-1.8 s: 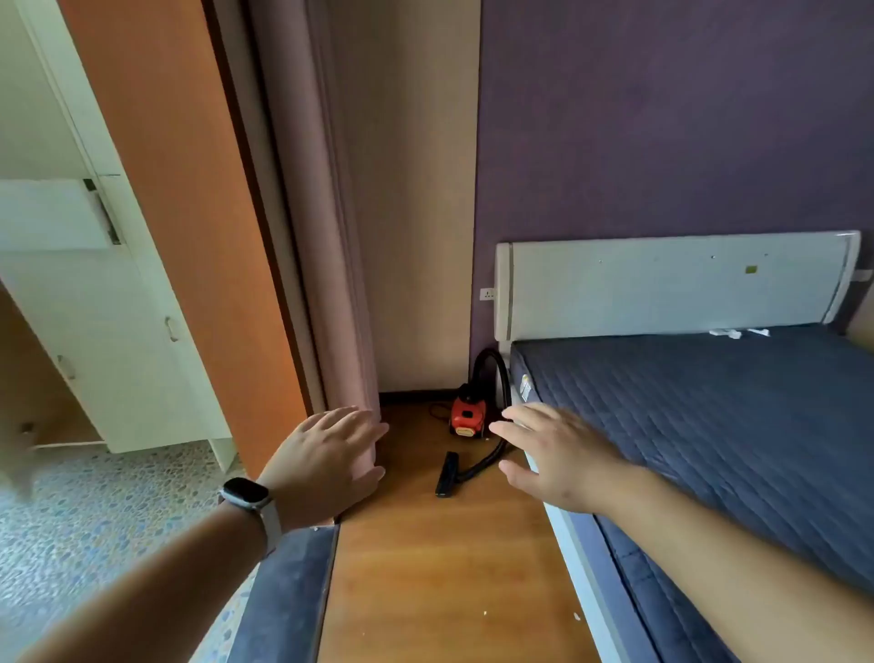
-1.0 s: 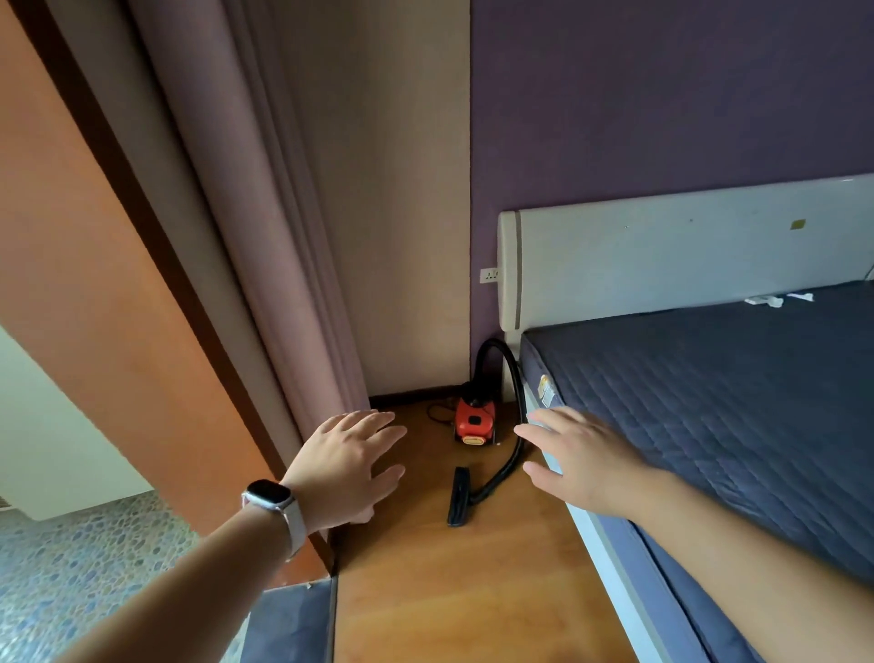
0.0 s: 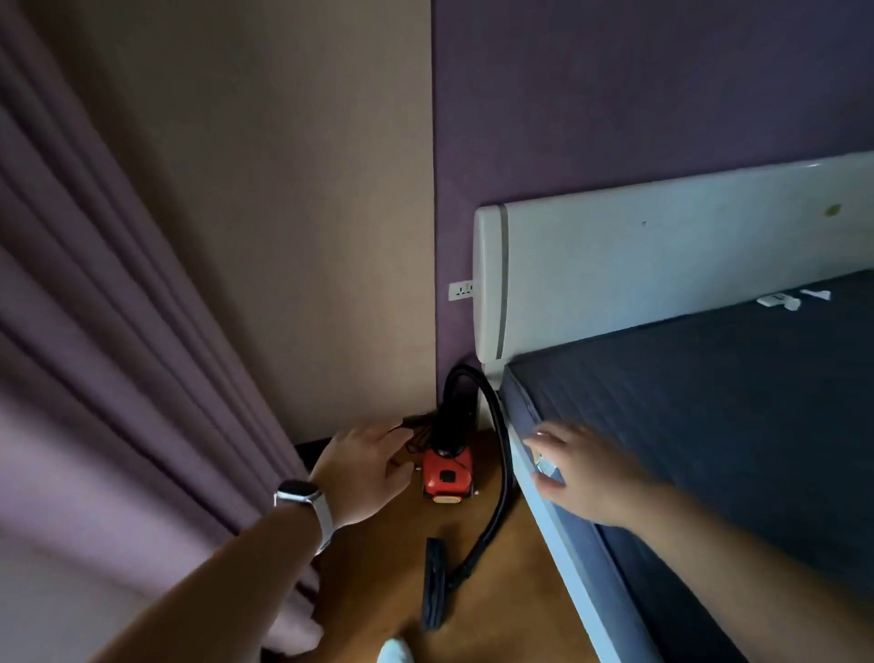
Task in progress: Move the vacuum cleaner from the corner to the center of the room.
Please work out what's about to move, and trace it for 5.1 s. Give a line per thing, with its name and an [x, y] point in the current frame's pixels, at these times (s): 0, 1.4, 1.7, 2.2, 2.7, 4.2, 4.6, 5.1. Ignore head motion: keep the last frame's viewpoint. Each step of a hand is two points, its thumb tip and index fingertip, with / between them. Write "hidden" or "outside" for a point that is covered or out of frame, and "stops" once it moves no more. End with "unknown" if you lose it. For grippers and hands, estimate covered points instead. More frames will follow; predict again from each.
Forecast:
red and black vacuum cleaner: [448, 465] [448, 465] [448, 465] [449, 462] [448, 468] [429, 464] [422, 448] [419, 396]
left hand: [407, 470]/[401, 448] [442, 399]/[435, 400] [443, 424]/[435, 422] [452, 434]/[447, 440] [454, 434]/[440, 432] [445, 414]/[439, 419] [435, 395]/[432, 398] [436, 336]/[430, 341]
right hand: [529, 467]/[521, 432] [491, 409]/[499, 401] [483, 418]/[491, 408] [490, 431]/[499, 425] [480, 431]/[487, 429] [471, 417]/[472, 425] [467, 395]/[472, 403] [487, 324]/[492, 332]

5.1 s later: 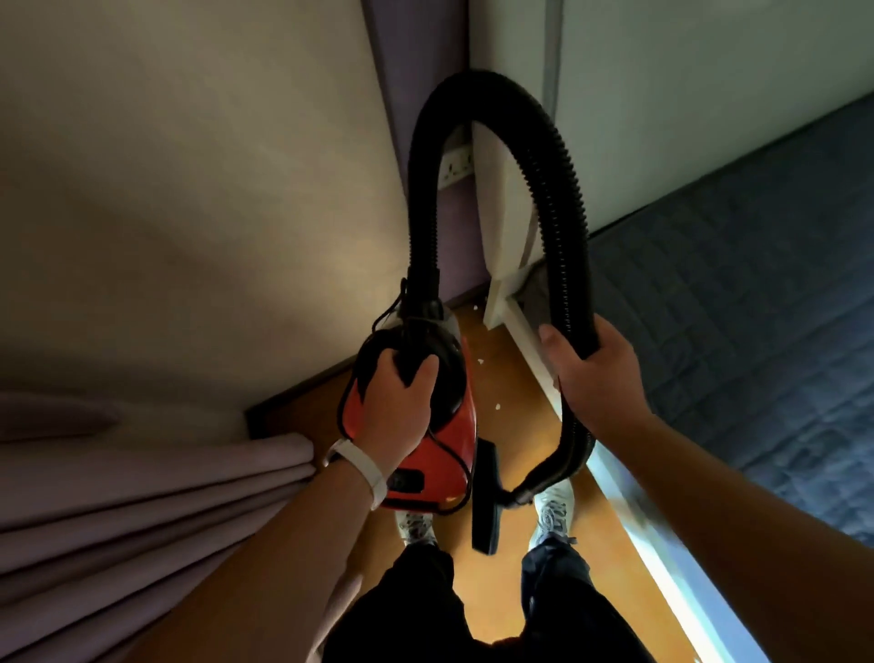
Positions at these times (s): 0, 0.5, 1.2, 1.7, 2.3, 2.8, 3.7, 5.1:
red and black vacuum cleaner: [417, 410] [516, 359] [810, 141] hidden hidden hidden hidden hidden
left hand: [431, 354]/[420, 355] [548, 232]/[513, 236] outside/[830, 12] outside unknown
right hand: [543, 328]/[556, 347] [823, 188]/[855, 233] unknown

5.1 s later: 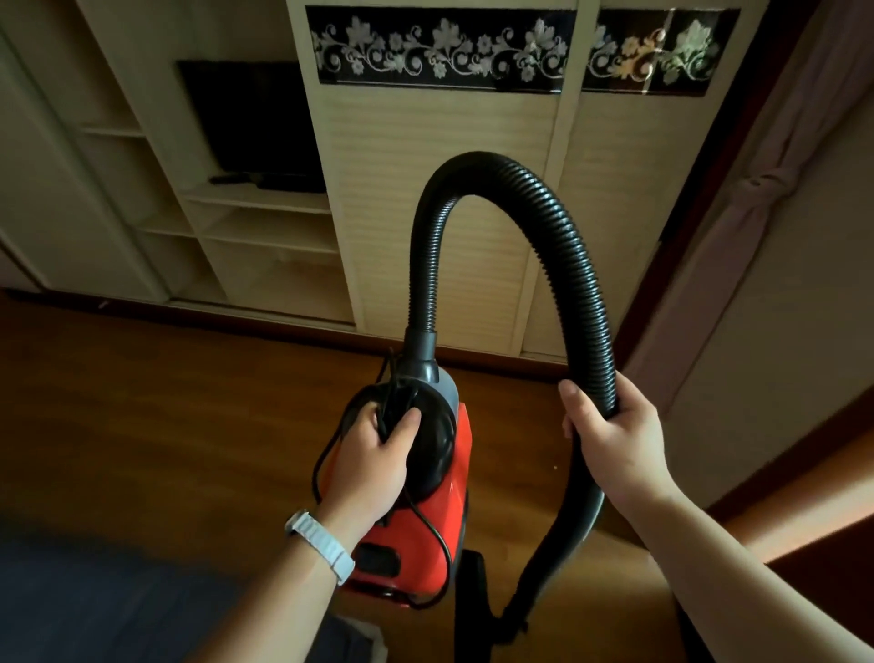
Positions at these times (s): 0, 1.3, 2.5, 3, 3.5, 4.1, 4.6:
red and black vacuum cleaner: [407, 489] [295, 281] [102, 212] [49, 201] outside outside outside
left hand: [411, 406]/[407, 425] [266, 251]/[266, 258] [73, 201]/[73, 204] [15, 193]/[17, 194] outside outside outside
right hand: [562, 381]/[576, 406] [340, 208]/[348, 214] [132, 161]/[142, 168] [64, 156]/[72, 157] outside outside outside

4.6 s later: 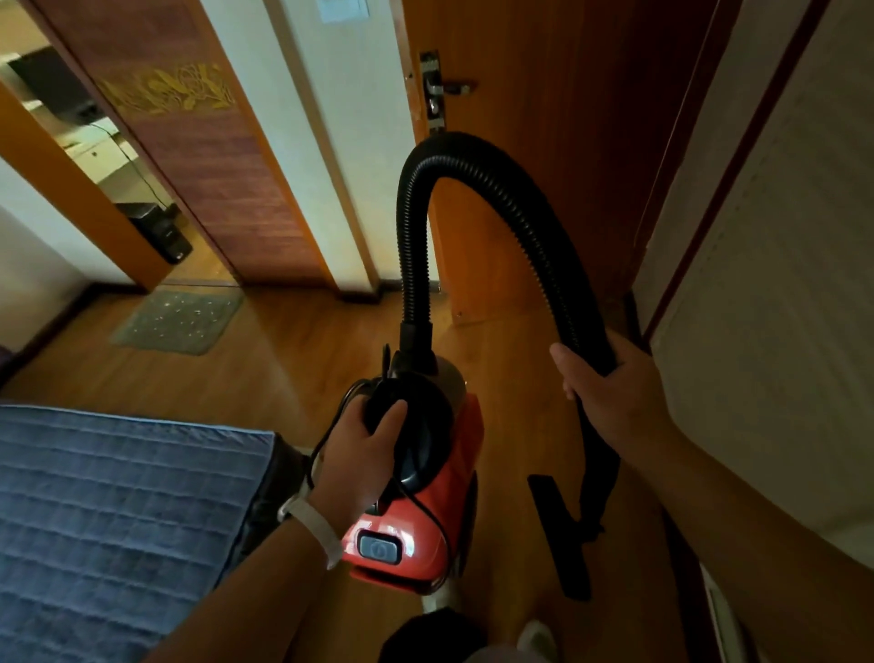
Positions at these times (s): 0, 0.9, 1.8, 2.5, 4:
red and black vacuum cleaner: [415, 481] [300, 277] [258, 197] [144, 205] outside
left hand: [401, 401]/[399, 396] [307, 238]/[305, 246] [234, 177]/[232, 181] [131, 191]/[131, 198] outside
right hand: [551, 348]/[565, 372] [381, 194]/[391, 211] [288, 136]/[296, 141] [174, 144]/[185, 150] outside/[3, 173]

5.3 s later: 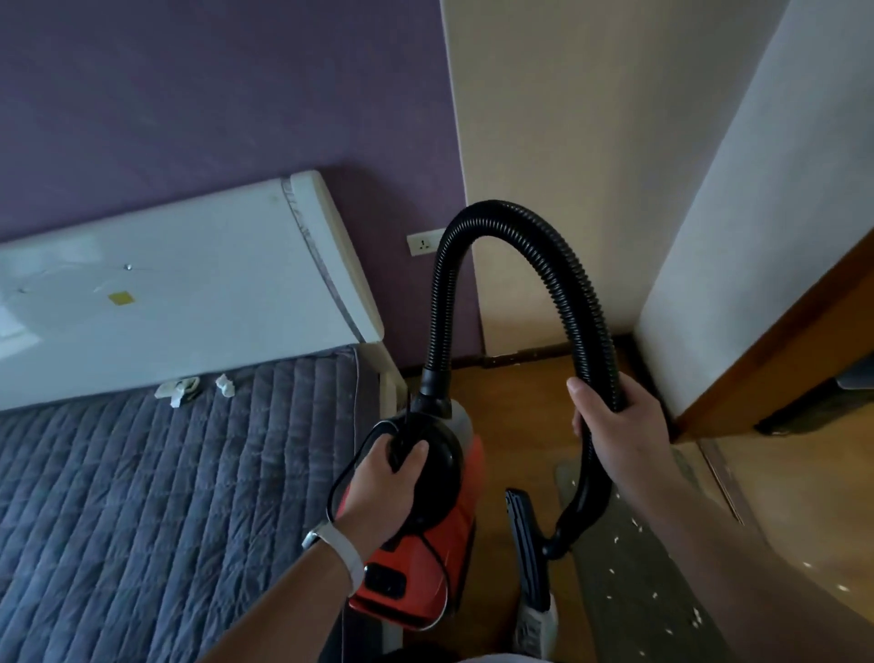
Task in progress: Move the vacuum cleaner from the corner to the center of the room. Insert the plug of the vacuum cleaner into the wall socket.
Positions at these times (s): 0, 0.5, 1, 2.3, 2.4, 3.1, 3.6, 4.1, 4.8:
red and black vacuum cleaner: [419, 517] [448, 394] [466, 334] [506, 413] [509, 417] [523, 427] stops
left hand: [422, 440]/[417, 451] [463, 313]/[457, 320] [501, 280]/[498, 283] [530, 394]/[527, 394] [534, 396]/[531, 397] [545, 407]/[544, 405] [523, 394]/[521, 390] [520, 395]/[516, 395] [521, 388]/[511, 392]
right hand: [568, 385]/[575, 405] [586, 300]/[589, 309] [572, 311]/[577, 313] [565, 431]/[568, 439] [571, 433]/[574, 444] [585, 440]/[587, 449] [588, 423]/[605, 429] [536, 409]/[538, 418] [535, 387]/[528, 393]

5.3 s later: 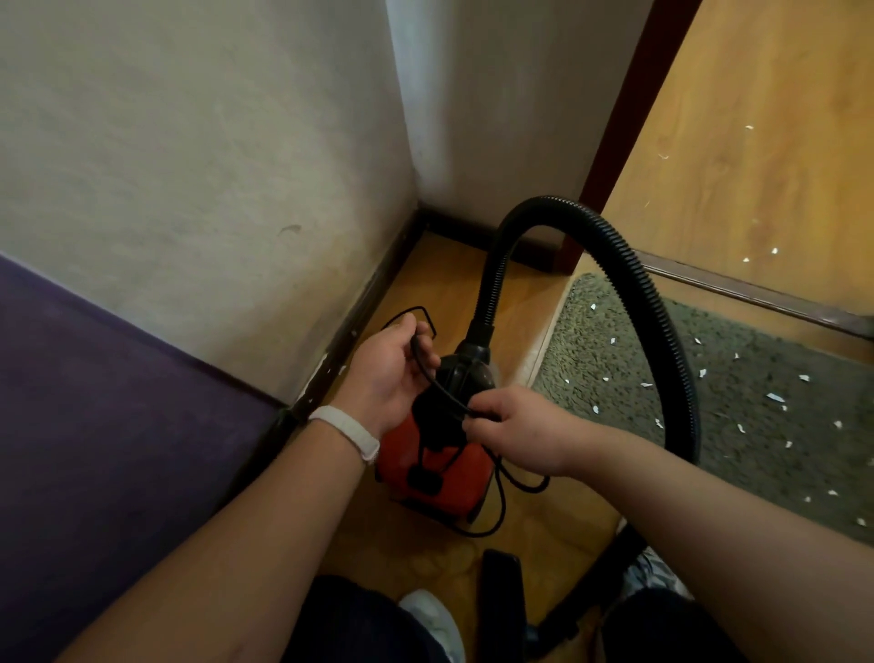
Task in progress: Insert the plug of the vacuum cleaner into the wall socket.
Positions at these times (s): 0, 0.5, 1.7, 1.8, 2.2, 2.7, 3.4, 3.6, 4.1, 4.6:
black power plug with cord: [396, 325] [466, 337] [351, 222] [377, 252] [504, 308] [464, 226] [215, 259] [93, 262] outside outside
left hand: [410, 319]/[429, 332] [501, 446]/[495, 462] [372, 203]/[424, 232] [410, 225]/[454, 267] [526, 397]/[510, 432] [482, 358]/[496, 365] outside/[15, 256] outside outside outside
right hand: [463, 424]/[472, 438] [476, 340]/[448, 354] [480, 382]/[480, 394] [483, 355]/[478, 368] [529, 276]/[494, 303] [510, 299]/[496, 326] [135, 475]/[144, 558] outside outside outside

